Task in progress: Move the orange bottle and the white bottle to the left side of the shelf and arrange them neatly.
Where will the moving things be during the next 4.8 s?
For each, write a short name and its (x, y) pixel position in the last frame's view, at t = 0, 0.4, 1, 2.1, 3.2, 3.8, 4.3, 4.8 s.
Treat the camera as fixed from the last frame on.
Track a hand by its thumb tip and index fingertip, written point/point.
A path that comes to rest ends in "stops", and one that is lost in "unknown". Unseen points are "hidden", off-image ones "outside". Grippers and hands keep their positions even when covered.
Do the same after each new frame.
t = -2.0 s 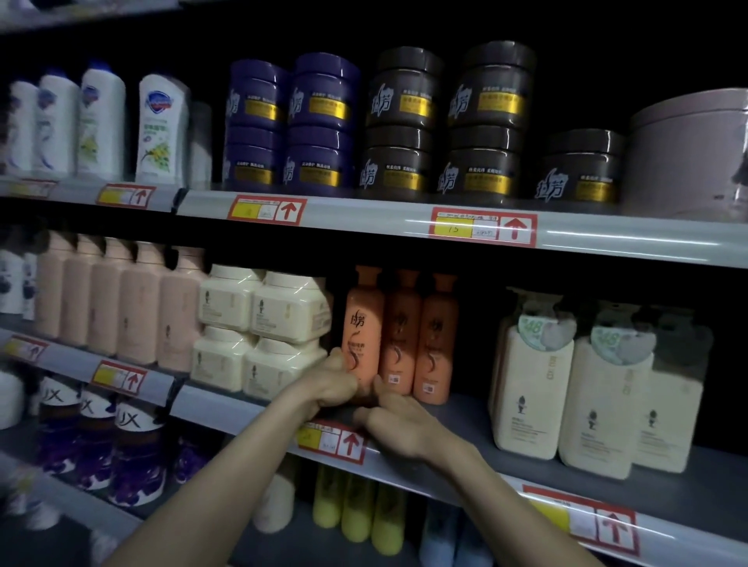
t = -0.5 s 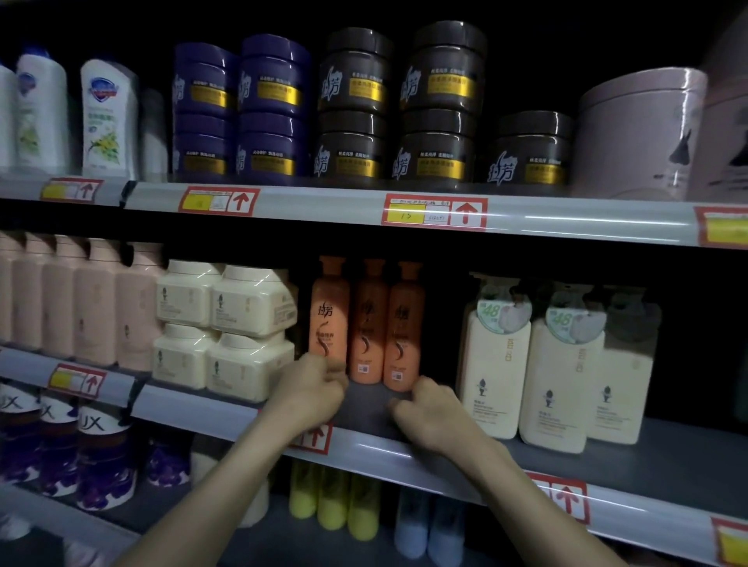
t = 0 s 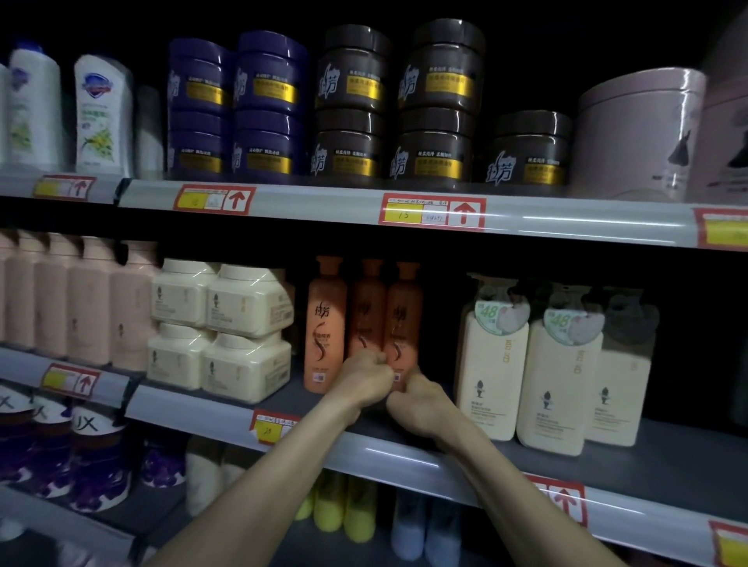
orange pump bottle: (402, 325) (374, 334) (361, 333) (363, 333) stops
cream white pump bottle: (622, 369) (622, 369) (622, 369) (622, 369) (622, 369) (615, 368) (607, 367) (616, 373)
left hand: (388, 378)/(397, 371) (355, 389)/(362, 366) (319, 377)/(319, 362) (324, 375)/(308, 376) (494, 410)/(488, 378) (504, 417)/(494, 382) (499, 417)/(494, 387) (501, 418)/(487, 387)
right hand: (393, 399)/(401, 373) (379, 408)/(374, 398) (364, 410)/(357, 396) (324, 421)/(365, 389) (555, 413)/(587, 431) (630, 421)/(664, 437) (589, 411)/(624, 421) (602, 424)/(643, 442)

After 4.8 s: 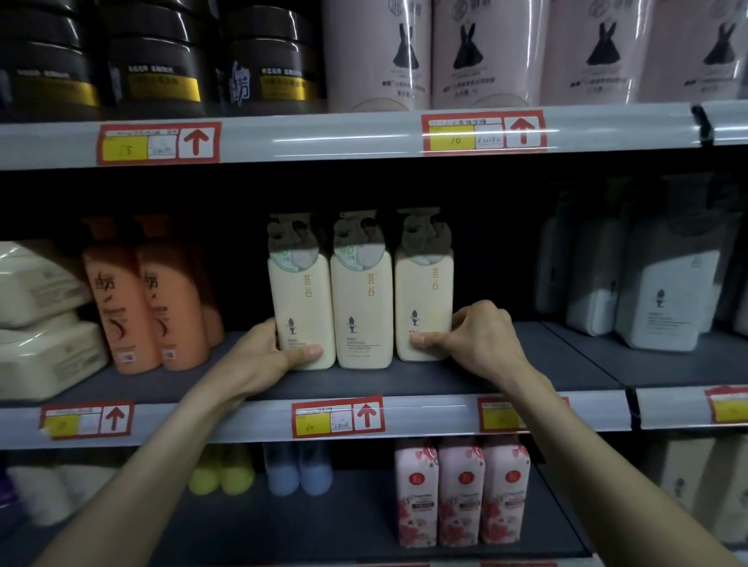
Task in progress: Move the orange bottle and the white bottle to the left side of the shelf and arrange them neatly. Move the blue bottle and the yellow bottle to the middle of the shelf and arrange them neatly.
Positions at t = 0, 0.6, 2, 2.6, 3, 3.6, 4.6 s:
left hand: (323, 353)/(314, 326) (324, 353)/(315, 330) outside outside outside outside outside
right hand: (408, 338)/(447, 345) (404, 342)/(442, 347) outside outside outside outside outside

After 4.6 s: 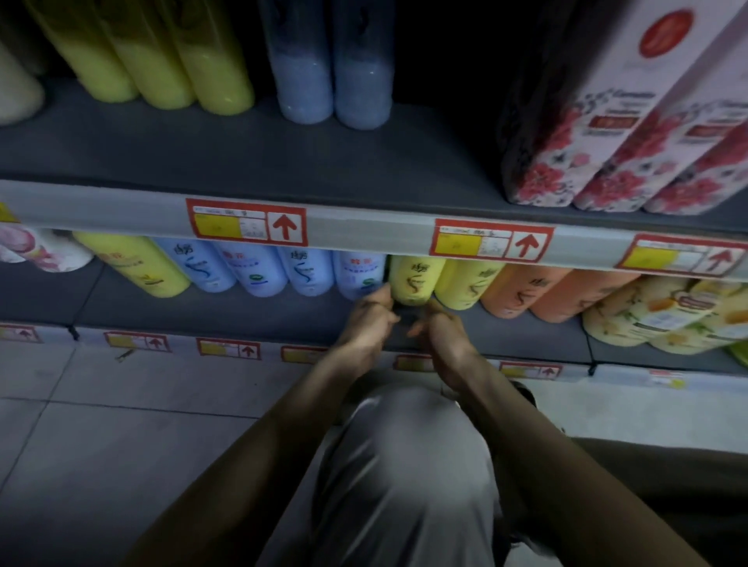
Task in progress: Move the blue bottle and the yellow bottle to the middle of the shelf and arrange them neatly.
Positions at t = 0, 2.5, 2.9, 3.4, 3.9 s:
left hand: (398, 321)/(412, 296) (490, 347)/(502, 321) (550, 349)/(582, 313) (508, 344)/(522, 323) (461, 196)/(473, 167)
right hand: (412, 334)/(403, 317) (552, 337)/(542, 324) (567, 332)/(566, 299) (518, 337)/(509, 333) (579, 209)/(547, 215)

